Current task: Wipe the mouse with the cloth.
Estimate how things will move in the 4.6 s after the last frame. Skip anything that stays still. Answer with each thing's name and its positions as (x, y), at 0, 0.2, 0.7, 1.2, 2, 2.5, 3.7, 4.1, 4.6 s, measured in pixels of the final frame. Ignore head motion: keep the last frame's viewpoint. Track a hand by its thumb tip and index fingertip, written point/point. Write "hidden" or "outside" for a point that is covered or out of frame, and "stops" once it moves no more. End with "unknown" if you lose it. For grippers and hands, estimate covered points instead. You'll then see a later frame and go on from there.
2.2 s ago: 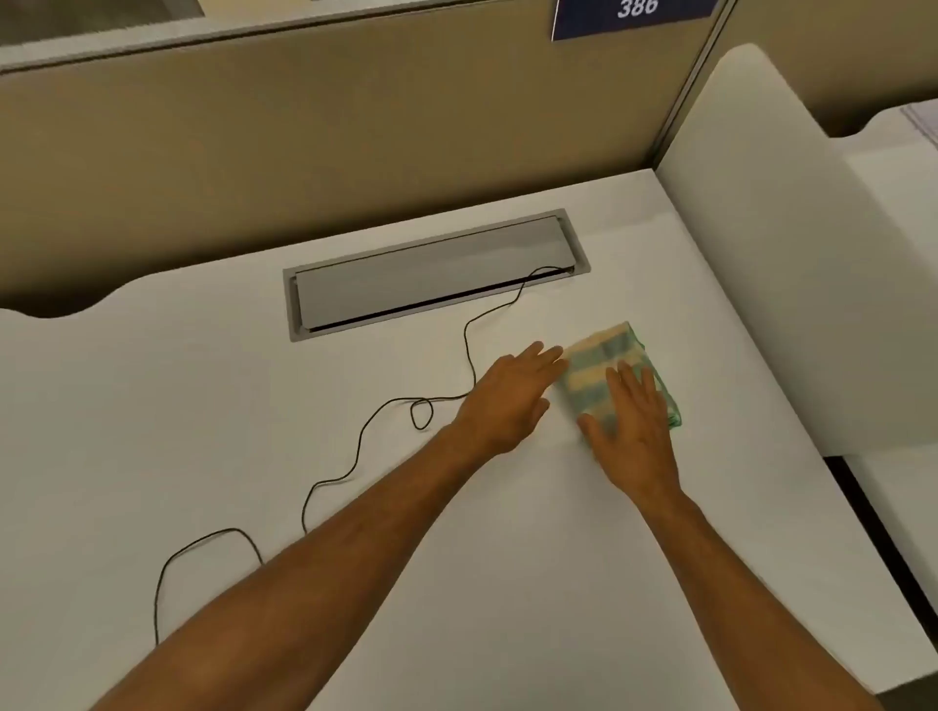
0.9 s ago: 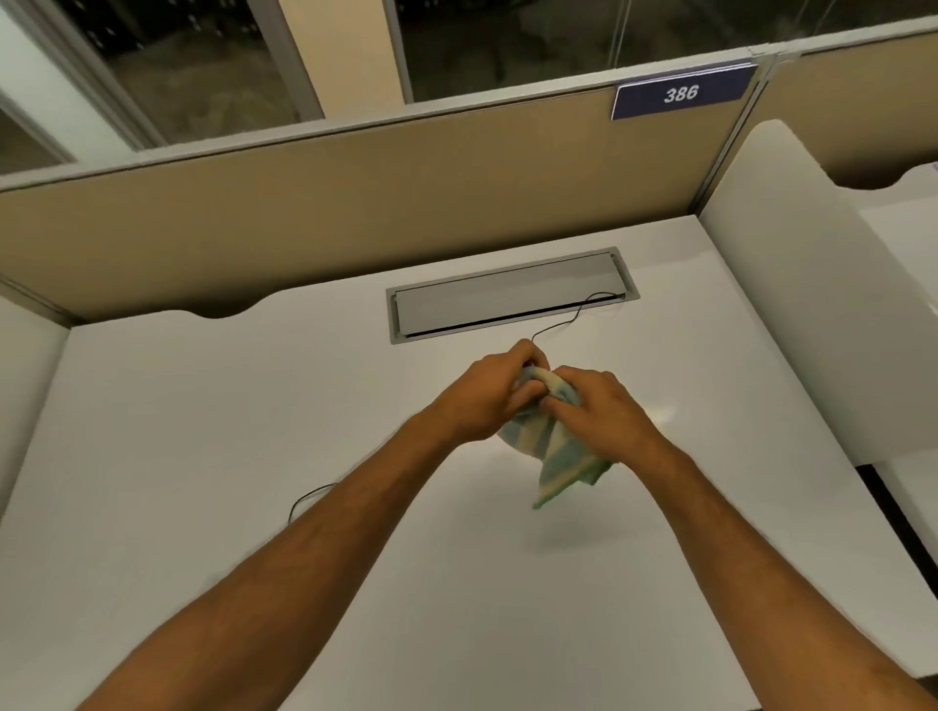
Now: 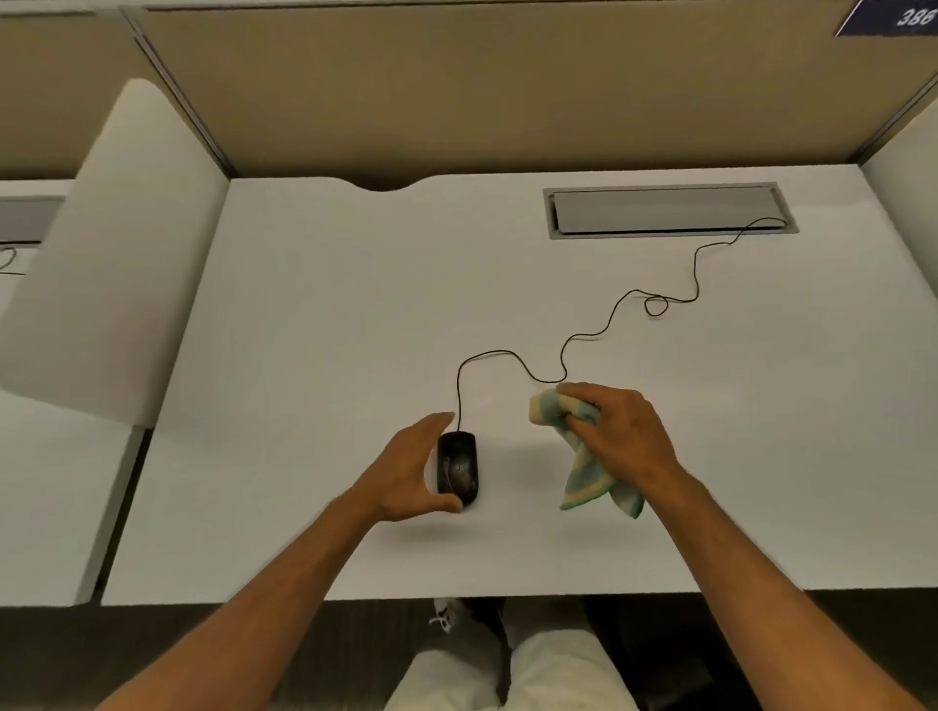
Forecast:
green and yellow striped cloth: (589, 454) (553, 458) (525, 445) (516, 449) (520, 482) (512, 454) (510, 451) (511, 475) (516, 494)
left hand: (466, 503)/(451, 414) (459, 523)/(438, 423) (465, 511)/(440, 424) stops
right hand: (576, 416)/(552, 400) (562, 438)/(534, 436) (518, 444)/(502, 423) (493, 468)/(474, 436) (507, 531)/(482, 500) (486, 461)/(470, 424) (485, 450)/(468, 419) (493, 505)/(474, 466) (509, 503)/(493, 472)

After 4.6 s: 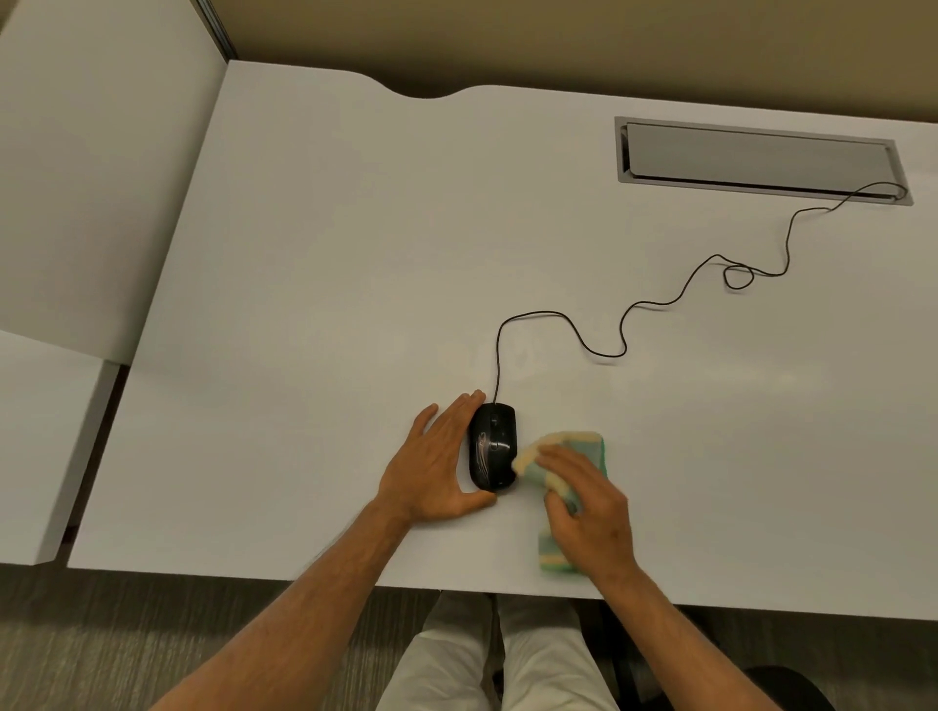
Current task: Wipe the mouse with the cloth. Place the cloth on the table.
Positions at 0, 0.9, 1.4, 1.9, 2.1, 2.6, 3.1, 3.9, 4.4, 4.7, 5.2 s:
green and yellow striped cloth: (567, 487) (552, 489) (558, 437) (567, 478) (570, 502) (484, 495) (400, 419) (435, 390) (427, 429) (428, 455) (415, 411)
left hand: (502, 493)/(477, 395) (507, 491)/(477, 394) (502, 492)/(476, 395) (501, 493)/(477, 394) (501, 498)/(476, 392) (456, 437)/(443, 442) (357, 408)/(365, 376) (444, 452)/(472, 392) (435, 504)/(469, 437) (425, 534)/(470, 470) (423, 458)/(404, 406)
right hand: (556, 495)/(540, 458) (522, 518)/(509, 478) (538, 419)/(527, 383) (538, 474)/(521, 442) (561, 465)/(543, 438) (485, 461)/(487, 420) (462, 440)/(452, 401) (486, 475)/(511, 395) (484, 478)/(510, 397) (497, 494)/(513, 398) (496, 486)/(515, 394)

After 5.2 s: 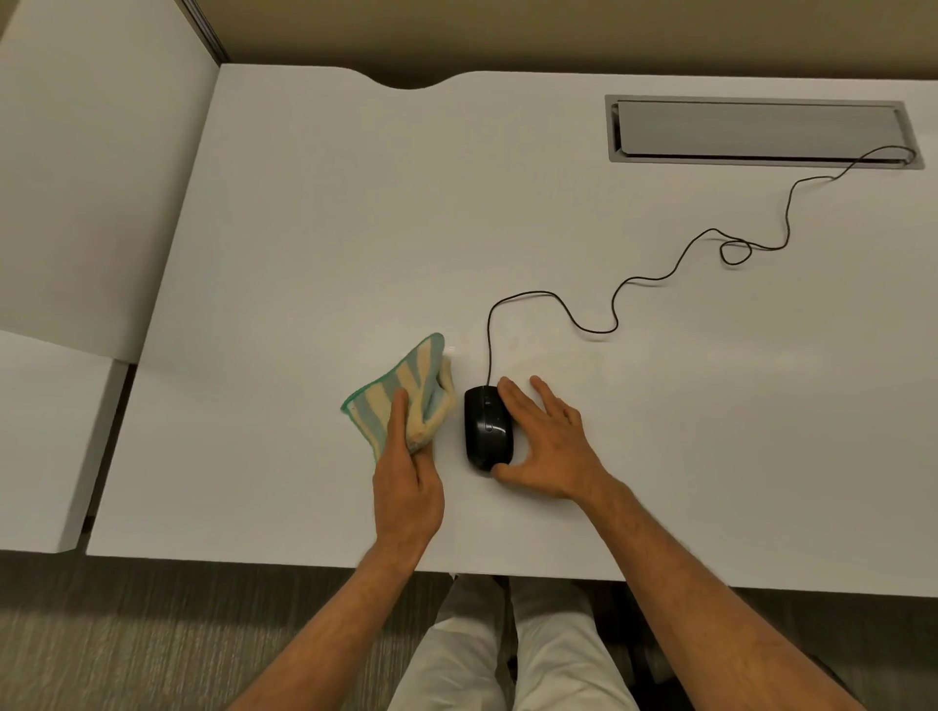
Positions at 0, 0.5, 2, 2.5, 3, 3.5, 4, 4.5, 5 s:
green and yellow striped cloth: (405, 399) (435, 414) (441, 385) (395, 390) (410, 436) (407, 439) (447, 408) (540, 349) (785, 330)
left hand: (415, 444)/(393, 394) (460, 483)/(482, 422) (450, 439)/(473, 389) (426, 434)/(425, 379) (427, 514)/(451, 454) (396, 484)/(429, 445) (394, 352)/(434, 327) (487, 367)/(484, 261) (664, 291)/(710, 301)
right hand: (488, 470)/(506, 379) (479, 457)/(501, 379) (478, 464)/(507, 373) (478, 465)/(506, 378) (477, 464)/(505, 379) (482, 458)/(514, 367) (529, 400)/(553, 282) (601, 336)/(610, 281) outside/(838, 262)

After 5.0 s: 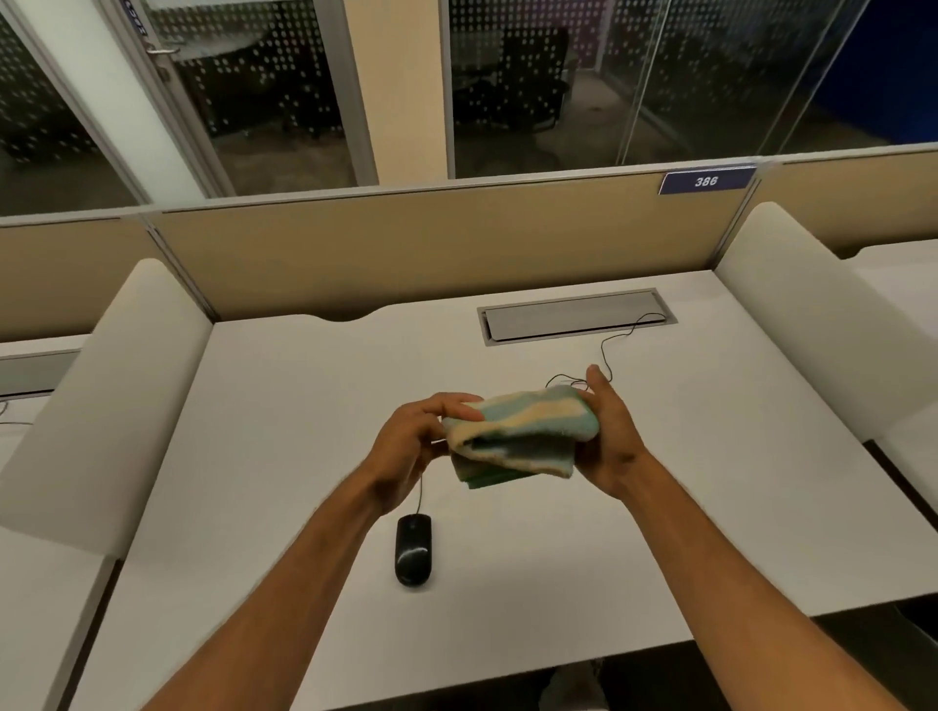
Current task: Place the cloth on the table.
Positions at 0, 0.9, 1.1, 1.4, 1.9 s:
green and yellow striped cloth: (520, 434) (665, 338) (677, 331) (700, 335) (688, 344)
left hand: (456, 426)/(478, 426) (651, 305)/(629, 304) (667, 302)/(659, 305) (679, 317)/(677, 321) (673, 321)/(660, 324)
right hand: (583, 373)/(541, 399) (666, 333)/(664, 330) (686, 329)/(681, 323) (711, 334)/(711, 314) (697, 346)/(699, 341)

